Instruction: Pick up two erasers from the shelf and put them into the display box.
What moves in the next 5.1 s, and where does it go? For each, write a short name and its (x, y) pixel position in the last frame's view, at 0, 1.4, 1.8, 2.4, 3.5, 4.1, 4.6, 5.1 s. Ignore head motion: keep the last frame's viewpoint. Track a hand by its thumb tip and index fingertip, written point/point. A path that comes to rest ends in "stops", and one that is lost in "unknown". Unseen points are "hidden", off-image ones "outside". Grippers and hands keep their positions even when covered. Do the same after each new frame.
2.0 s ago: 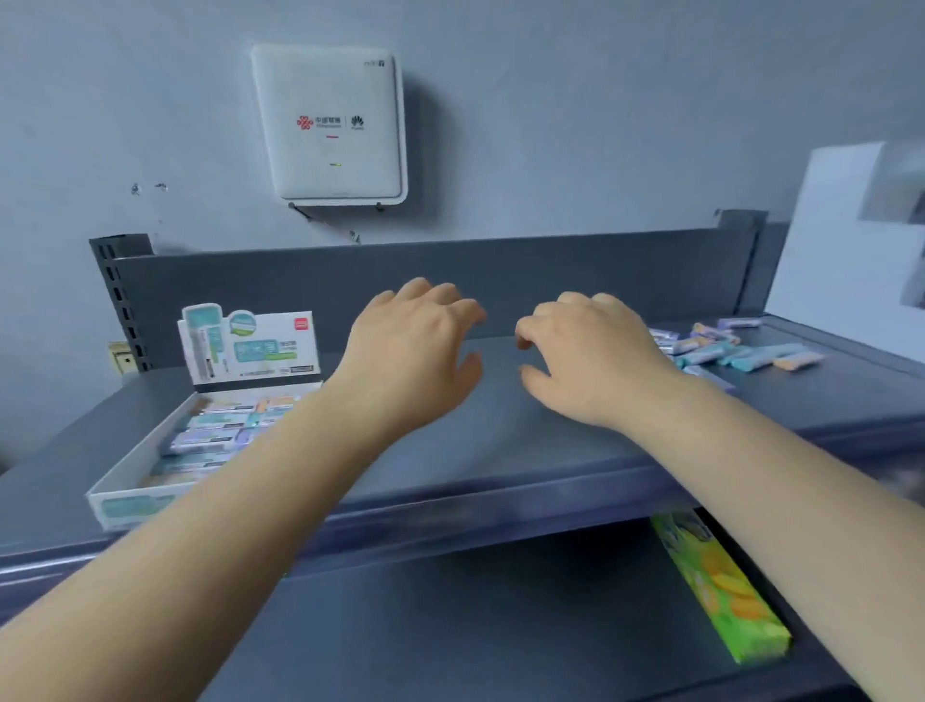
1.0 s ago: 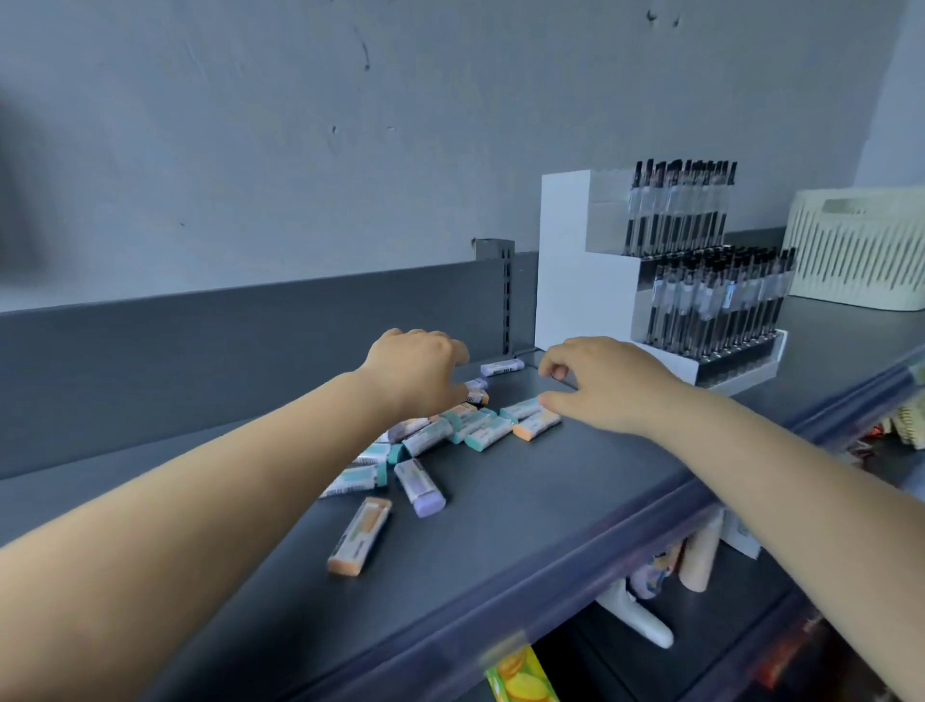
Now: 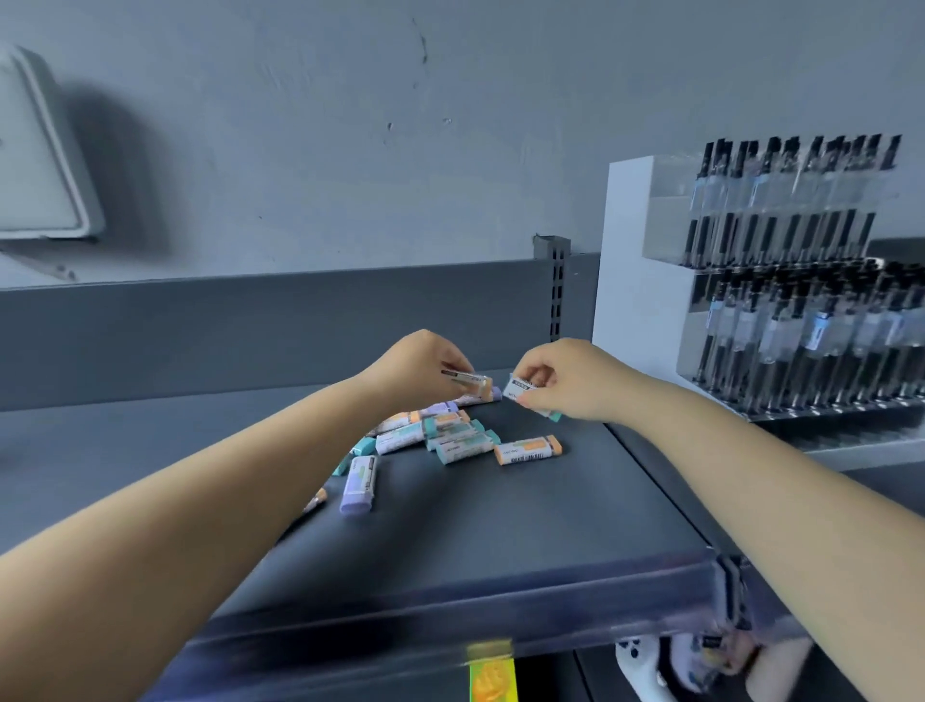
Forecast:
orange eraser in white sleeve: (468, 382) outside outside outside outside outside outside outside
teal eraser in white sleeve: (530, 397) outside outside outside outside outside outside hidden
left hand: (487, 386)/(475, 383) outside outside outside outside outside outside outside
right hand: (515, 396)/(509, 391) outside outside outside outside outside outside outside

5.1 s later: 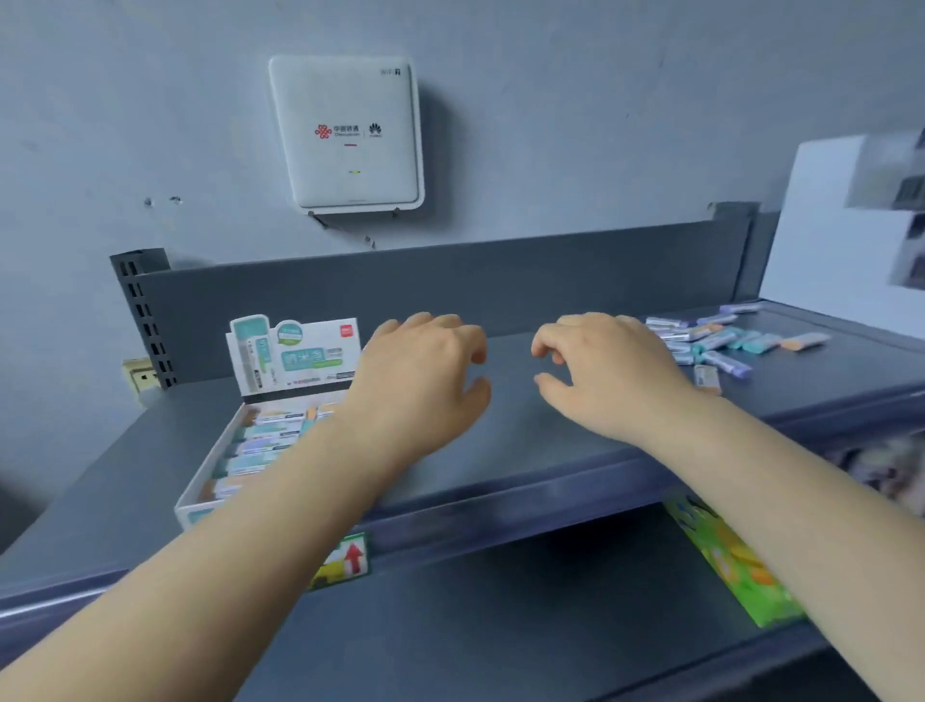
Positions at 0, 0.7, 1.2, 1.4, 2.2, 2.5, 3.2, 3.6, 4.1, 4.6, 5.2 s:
teal eraser in white sleeve: (760, 343) (760, 343) (760, 343) (752, 348) (779, 306) (757, 310) (590, 385) (349, 437) (262, 430) (325, 446) (326, 453)
orange eraser in white sleeve: (804, 342) (804, 342) (804, 342) (797, 344) (817, 301) (808, 295) (666, 357) (478, 399) (369, 385) (358, 395) (358, 398)
left hand: (496, 360)/(490, 340) (782, 345)/(763, 330) (773, 326)/(766, 317) (779, 333)/(768, 324) (781, 296)/(776, 294) (752, 299)/(752, 298) (576, 367)/(587, 368) (330, 418)/(336, 422) (242, 410)/(250, 407) (323, 423)/(325, 422) (343, 433)/(337, 433)
right hand: (527, 359)/(522, 338) (862, 348)/(844, 334) (819, 332)/(803, 322) (797, 336)/(781, 330) (808, 304)/(816, 295) (802, 296)/(807, 283) (659, 357)/(670, 341) (462, 403)/(484, 383) (354, 390)/(370, 372) (343, 399)/(355, 387) (348, 402)/(352, 392)

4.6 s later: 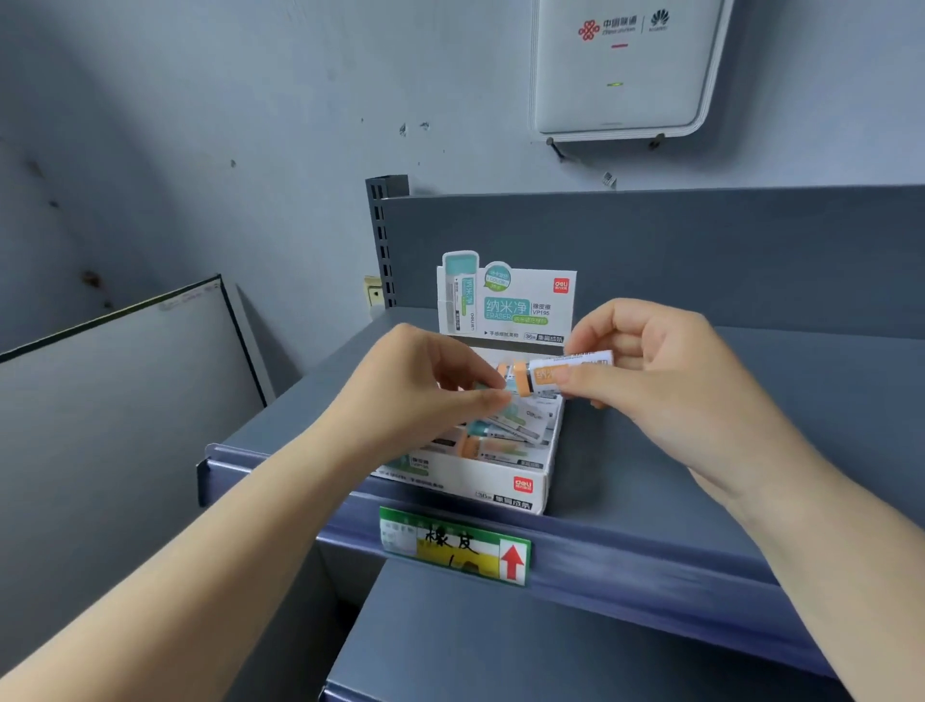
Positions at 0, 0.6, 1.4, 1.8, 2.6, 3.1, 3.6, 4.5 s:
orange eraser in white sleeve: (562, 373) (558, 376) (505, 440) (502, 449) stops
left hand: (512, 392)/(516, 392) (532, 410)/(525, 406) (459, 366)/(454, 377) (480, 351)/(478, 365) outside outside outside outside
right hand: (543, 374)/(561, 363) (547, 378)/(555, 367) (486, 433)/(496, 425) (494, 419)/(506, 398) outside outside outside outside

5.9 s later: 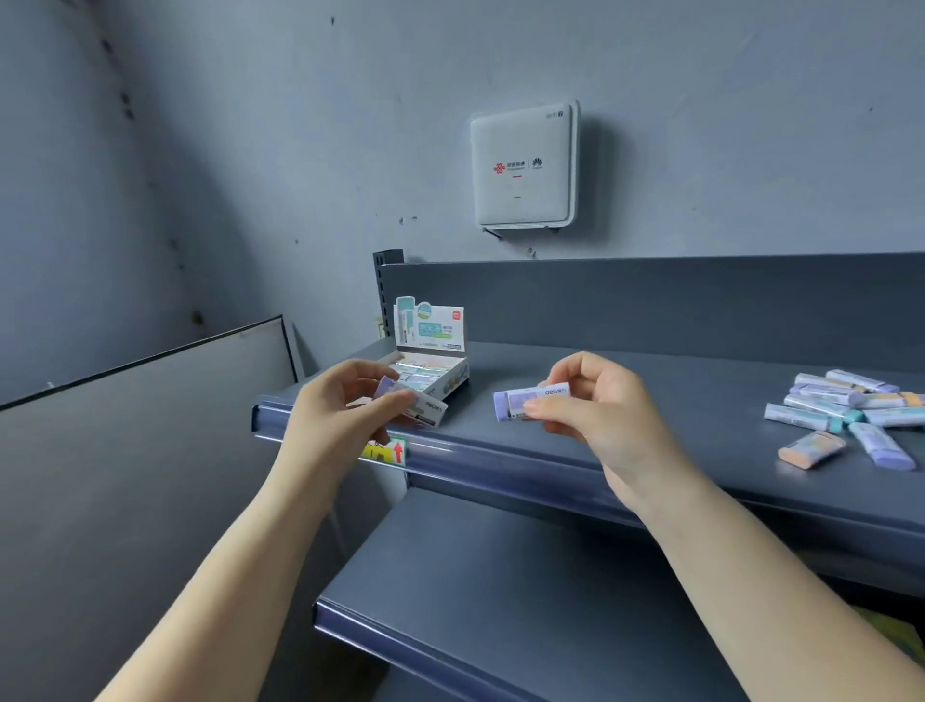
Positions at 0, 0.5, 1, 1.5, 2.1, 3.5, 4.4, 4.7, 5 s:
purple eraser in white sleeve: (410, 401) (323, 379) (350, 363) (356, 382) (363, 391) (363, 390) hidden hidden hidden
purple eraser in white sleeve: (530, 401) (428, 360) (402, 372) (400, 380) (392, 389) (396, 396) hidden hidden hidden
left hand: (413, 391)/(406, 380) (325, 373)/(321, 368) (357, 364)/(351, 362) (366, 387)/(358, 386) (364, 393)/(366, 394) (379, 392)/(364, 390) (523, 358)/(536, 346) (675, 398)/(685, 375) (777, 399)/(786, 379)
right hand: (523, 403)/(547, 390) (412, 362)/(424, 351) (390, 367)/(398, 361) (390, 379)/(395, 372) (382, 388)/(384, 391) (395, 399)/(382, 396) (561, 376)/(567, 372) (732, 408)/(746, 401) (905, 431)/(918, 422)

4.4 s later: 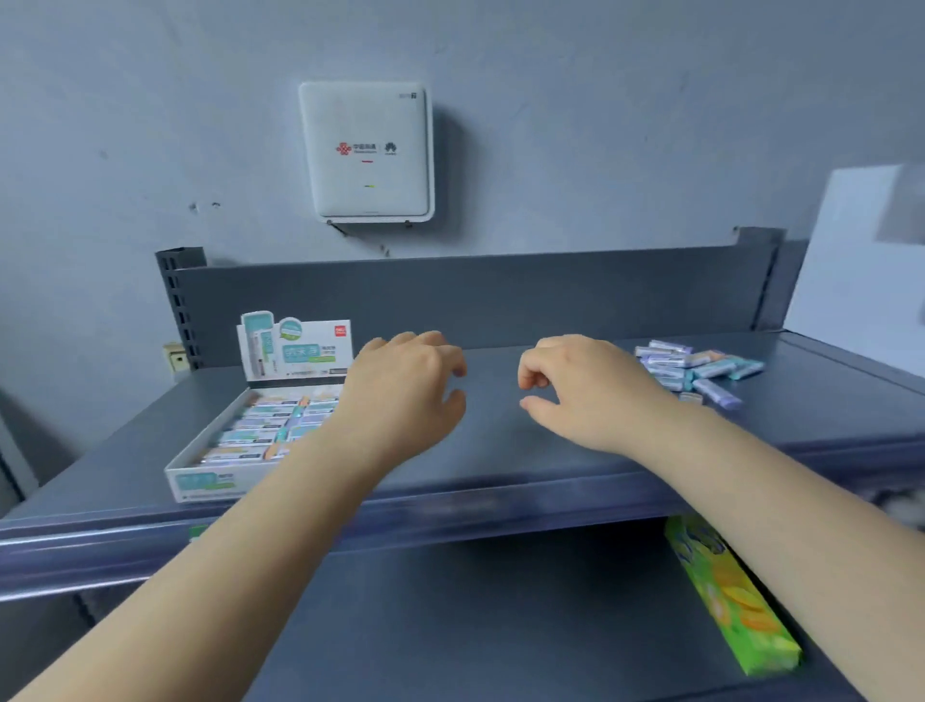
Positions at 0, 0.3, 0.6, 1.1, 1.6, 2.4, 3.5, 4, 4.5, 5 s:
purple eraser in white sleeve: hidden hidden (655, 370) (655, 370) (659, 368) (641, 339) (258, 449) (187, 415) (208, 388) (214, 375)
orange eraser in white sleeve: hidden hidden hidden (715, 353) (695, 356) (707, 329) (400, 404) (304, 380) (285, 366) (272, 375)
left hand: (468, 374)/(471, 357) (621, 389)/(614, 364) (681, 373)/(674, 355) (675, 336)/(671, 330) (676, 358)/(675, 363) (666, 333)/(662, 334) (261, 437)/(264, 433) (185, 406)/(191, 402) (202, 380)/(206, 379) (215, 367)/(212, 368)
right hand: (515, 387)/(514, 381) (675, 389)/(676, 380) (770, 383)/(768, 374) (738, 348)/(741, 346) (682, 362)/(682, 365) (710, 332)/(698, 326) (379, 415)/(402, 387) (281, 390)/(312, 367) (275, 372)/(293, 356) (253, 381)/(275, 368)

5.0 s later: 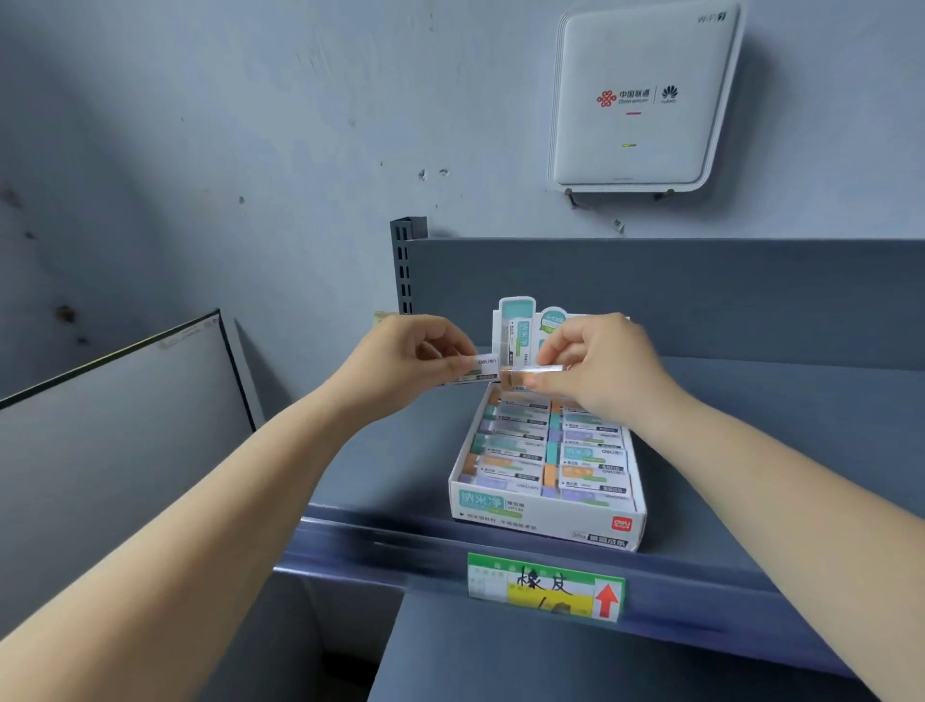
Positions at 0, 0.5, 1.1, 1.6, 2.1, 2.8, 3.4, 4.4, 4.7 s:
purple eraser in white sleeve: (471, 368) (478, 381) (510, 401) (515, 425) (512, 424) (512, 424) hidden hidden hidden
orange eraser in white sleeve: (533, 376) (525, 393) (523, 394) (522, 396) (522, 396) (522, 396) hidden hidden hidden
left hand: (474, 359)/(477, 362) (487, 371)/(488, 377) (519, 397)/(515, 395) (522, 410)/(525, 414) (510, 380)/(515, 378) outside outside outside outside
right hand: (512, 380)/(536, 368) (524, 386)/(522, 384) (516, 417)/(523, 396) (518, 434)/(525, 419) (551, 375)/(555, 381) outside outside outside outside

